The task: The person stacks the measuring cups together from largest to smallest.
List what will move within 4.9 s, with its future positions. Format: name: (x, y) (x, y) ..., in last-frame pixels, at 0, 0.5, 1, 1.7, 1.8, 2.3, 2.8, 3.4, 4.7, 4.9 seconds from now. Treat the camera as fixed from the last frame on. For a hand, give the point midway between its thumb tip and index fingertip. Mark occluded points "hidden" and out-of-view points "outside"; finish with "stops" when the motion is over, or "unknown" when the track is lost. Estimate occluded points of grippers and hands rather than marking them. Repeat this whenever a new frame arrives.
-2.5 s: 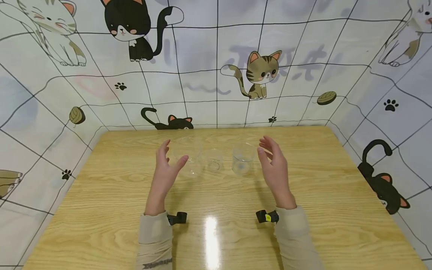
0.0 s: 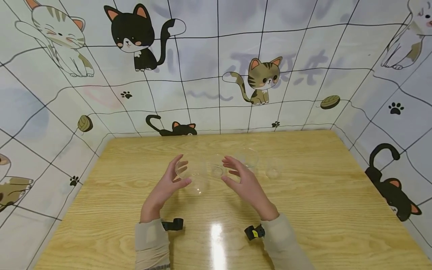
large clear measuring cup: (194, 174) (200, 178) (208, 185) (214, 188) (216, 188) (221, 187) (225, 186) stops
left hand: (188, 166) (195, 172) (205, 176) (214, 180) (215, 181) (221, 182) (224, 182) (225, 182) stops
right hand: (226, 167) (221, 172) (219, 175) (221, 179) (222, 180) (228, 179) (232, 178) (234, 177) (240, 177) (242, 173)

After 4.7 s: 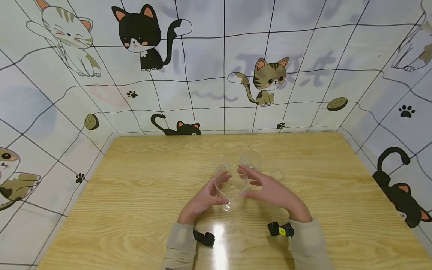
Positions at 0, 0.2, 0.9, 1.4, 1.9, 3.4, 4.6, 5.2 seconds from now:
right hand: (244, 178) (247, 175) (264, 159) (263, 158) (259, 160) (255, 165) (256, 163) (254, 166)

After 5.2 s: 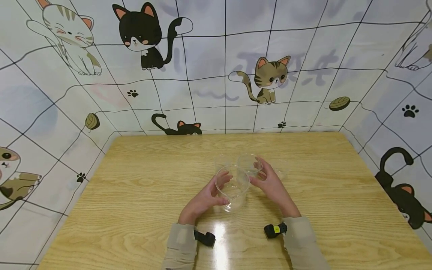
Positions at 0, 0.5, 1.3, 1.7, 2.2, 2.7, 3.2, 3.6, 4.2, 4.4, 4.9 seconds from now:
medium clear measuring cup: (248, 170) (249, 171) (252, 172) (252, 173) (253, 174) (255, 174) (255, 176) stops
right hand: (255, 166) (254, 169) (257, 170) (257, 171) (258, 171) (260, 172) (265, 172) (266, 173) (265, 173) stops

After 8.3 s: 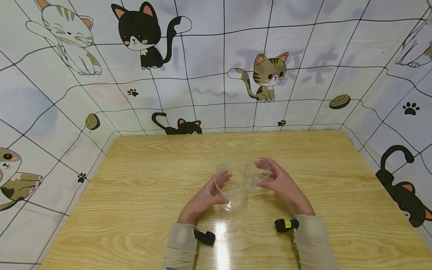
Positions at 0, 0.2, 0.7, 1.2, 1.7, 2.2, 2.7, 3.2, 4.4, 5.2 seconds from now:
medium clear measuring cup: (257, 175) (257, 175) (258, 173) (261, 170) (265, 167) (268, 163) (266, 163) (262, 163) (251, 165) (245, 168)
right hand: (261, 170) (261, 170) (264, 167) (267, 164) (272, 160) (276, 158) (272, 158) (269, 159) (258, 163) (251, 165)

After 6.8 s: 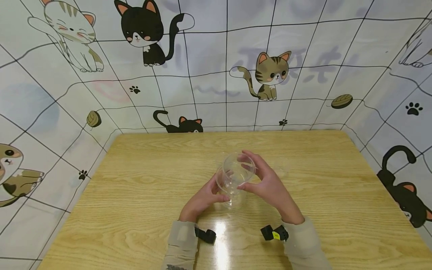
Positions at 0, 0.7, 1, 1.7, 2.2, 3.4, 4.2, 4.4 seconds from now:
medium clear measuring cup: (238, 172) (235, 175) (234, 177) (233, 180) stops
right hand: (243, 169) (241, 172) (239, 173) (237, 178) stops

